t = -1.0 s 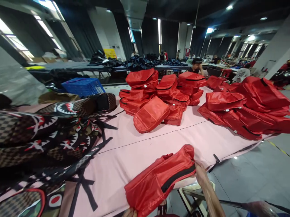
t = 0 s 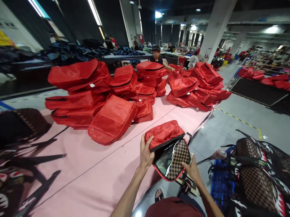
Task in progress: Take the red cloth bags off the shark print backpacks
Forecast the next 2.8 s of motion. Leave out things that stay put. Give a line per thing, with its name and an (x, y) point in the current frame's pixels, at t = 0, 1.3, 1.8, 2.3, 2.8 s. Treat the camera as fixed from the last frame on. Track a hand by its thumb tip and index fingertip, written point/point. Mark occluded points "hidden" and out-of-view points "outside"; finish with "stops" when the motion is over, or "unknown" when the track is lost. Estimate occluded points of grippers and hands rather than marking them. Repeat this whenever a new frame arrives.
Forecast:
shark print backpack with red lining: (169, 149) (217, 155) (211, 159) (213, 158) (209, 155)
left hand: (153, 146)/(152, 136) (219, 140)/(215, 145) (217, 142)/(209, 148) (215, 139)/(207, 144) (201, 138)/(194, 140)
right hand: (181, 161)/(187, 156) (227, 144)/(229, 154) (229, 145)/(224, 153) (235, 151)/(226, 159) (223, 143)/(225, 152)

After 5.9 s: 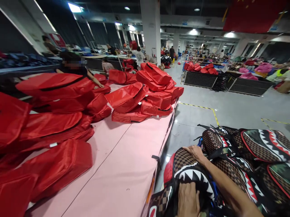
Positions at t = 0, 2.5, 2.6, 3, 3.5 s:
shark print backpack with red lining: (186, 184) (180, 189) (177, 193) (181, 192) (189, 204)
left hand: (202, 195)/(200, 178) (167, 169)/(167, 170) (165, 179)/(164, 179) (169, 189)/(168, 186) (170, 215)/(165, 188)

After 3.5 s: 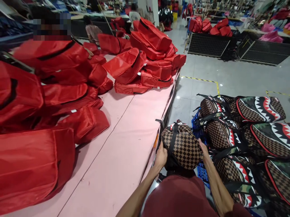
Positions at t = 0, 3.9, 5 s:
shark print backpack with red lining: (34, 168) outside (129, 172)
left hand: (166, 148)/(162, 135) outside outside/(118, 214)
right hand: (199, 137)/(191, 139) (118, 157)/(125, 150) (140, 139)/(139, 136)

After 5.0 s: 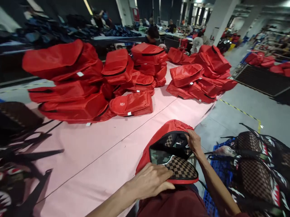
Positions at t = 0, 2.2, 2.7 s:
shark print backpack with red lining: (168, 154) (225, 153) (212, 149)
left hand: (171, 182)/(173, 176) (219, 133)/(211, 136) (200, 137)/(196, 139)
right hand: (187, 133)/(185, 130) (249, 150)/(242, 160) (225, 134)/(226, 144)

